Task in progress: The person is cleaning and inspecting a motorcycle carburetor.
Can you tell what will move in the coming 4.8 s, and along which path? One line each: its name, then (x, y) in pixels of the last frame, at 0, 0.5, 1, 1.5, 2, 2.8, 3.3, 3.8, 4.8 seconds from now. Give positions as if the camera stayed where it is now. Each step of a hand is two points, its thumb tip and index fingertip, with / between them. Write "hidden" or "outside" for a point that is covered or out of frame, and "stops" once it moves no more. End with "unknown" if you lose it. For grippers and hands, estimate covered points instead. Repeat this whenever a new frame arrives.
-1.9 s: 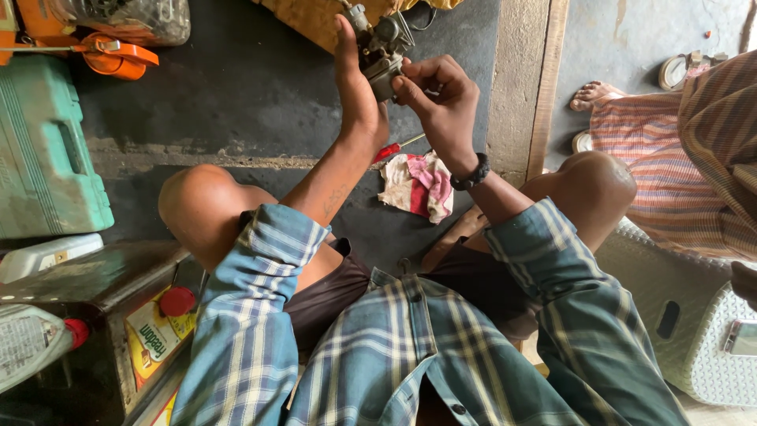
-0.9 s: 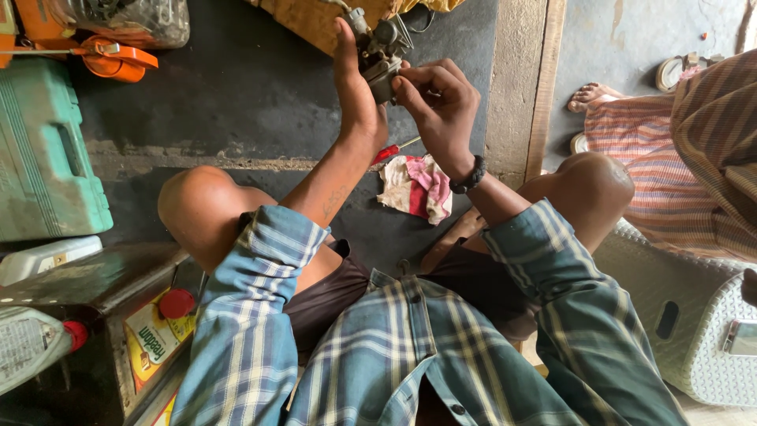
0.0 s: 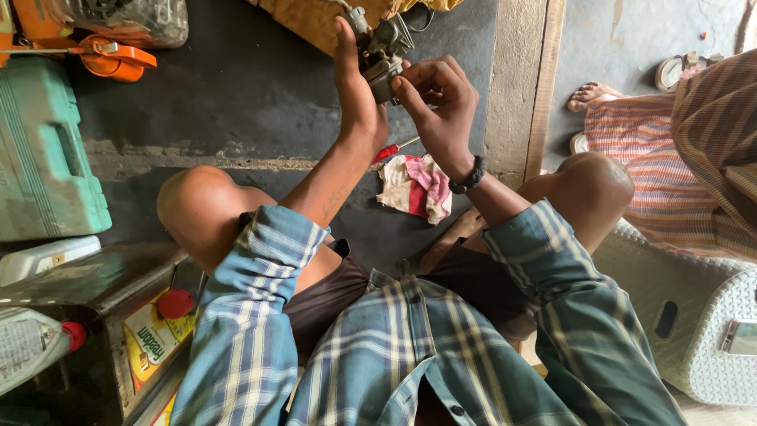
round metal float bowl: (383, 83) (383, 82) (384, 83) (385, 81) (385, 82) (387, 83) (386, 84) (388, 85) (399, 77)
left hand: (335, 30)/(375, 33) (336, 30)/(373, 30) (336, 31)/(373, 30) (337, 29)/(373, 27) (336, 28)/(375, 34) (339, 27)/(377, 31) (338, 29)/(377, 31) (340, 28)/(377, 35) (364, 27)/(366, 21)
right hand: (398, 78)/(407, 81) (398, 77)/(411, 78) (400, 79)/(409, 83) (400, 78)/(410, 71) (401, 79)/(407, 81) (403, 80)/(414, 83) (402, 80)/(411, 83) (407, 83)/(411, 88) (382, 95)/(409, 57)

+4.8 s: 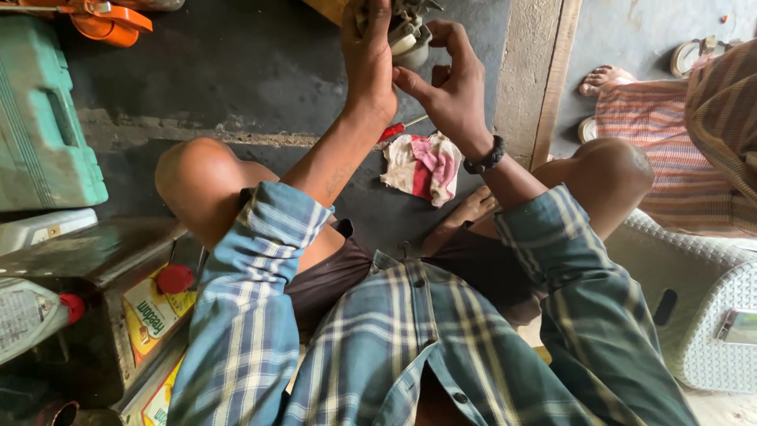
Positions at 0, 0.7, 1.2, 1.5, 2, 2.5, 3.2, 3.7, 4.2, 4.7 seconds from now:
metal carburetor body: (402, 21) (409, 25) (375, 15) (380, 19) (374, 11) (360, 8) (359, 3) (363, 6) (369, 10) (371, 14)
round metal float bowl: (413, 53) (418, 65) (422, 54) (448, 49) (424, 47) (391, 52) (391, 49) (393, 55) (401, 55) (428, 56)
left hand: outside (393, 1)/outside outside outside outside outside outside outside outside outside/(391, 3)
right hand: (395, 73)/(425, 32) (407, 81)/(432, 38) (408, 82)/(441, 21) (416, 77)/(478, 13) (401, 74)/(445, 10) (399, 93)/(418, 16) (446, 40)/(461, 22) (448, 26)/(436, 29) (441, 39)/(421, 57) (441, 46)/(419, 45)

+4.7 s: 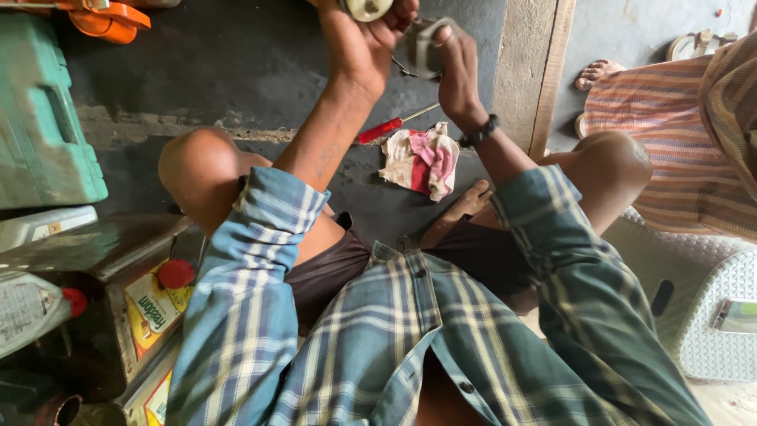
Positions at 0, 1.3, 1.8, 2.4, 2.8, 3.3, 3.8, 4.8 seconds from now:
metal carburetor body: (368, 6) (375, 16) (376, 13) (380, 9) (399, 21) (427, 38) (422, 54) (420, 73)
round metal float bowl: (426, 49) (427, 101) (427, 101) (427, 101) hidden hidden hidden hidden
left hand: outside outside/(393, 7) outside/(394, 2) outside outside/(408, 4) (382, 28)/(422, 45) (388, 25)/(414, 33) (409, 50)/(422, 54)
right hand: (438, 38)/(416, 38) (449, 83)/(457, 78) (444, 80)/(450, 78) outside (395, 68)/outside (416, 81)/(450, 10) (414, 92)/(436, 21) (455, 51)/(446, 57)

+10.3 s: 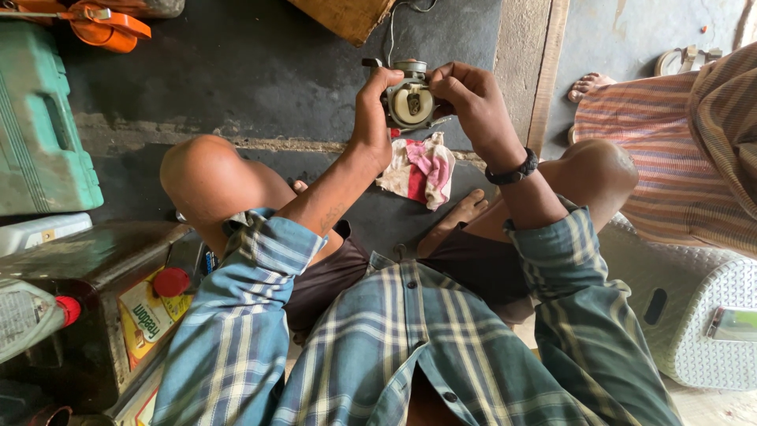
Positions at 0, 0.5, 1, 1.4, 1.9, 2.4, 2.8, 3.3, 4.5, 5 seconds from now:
left hand: (393, 73)/(413, 69) (393, 74)/(413, 69) (392, 72)/(411, 72) (387, 68)/(411, 67) (387, 67)/(411, 68) (384, 66)/(411, 64) (381, 63)/(402, 64) (384, 68)/(403, 72) (391, 69)/(408, 73) (390, 67)/(404, 75)
right hand: (438, 77)/(430, 86) (440, 77)/(430, 87) (443, 75)/(433, 83) (441, 77)/(438, 78) (446, 69)/(437, 79) (452, 74)/(449, 70) (415, 112)/(417, 68) (418, 95)/(419, 81) (407, 130)/(411, 70) (410, 127)/(410, 69)

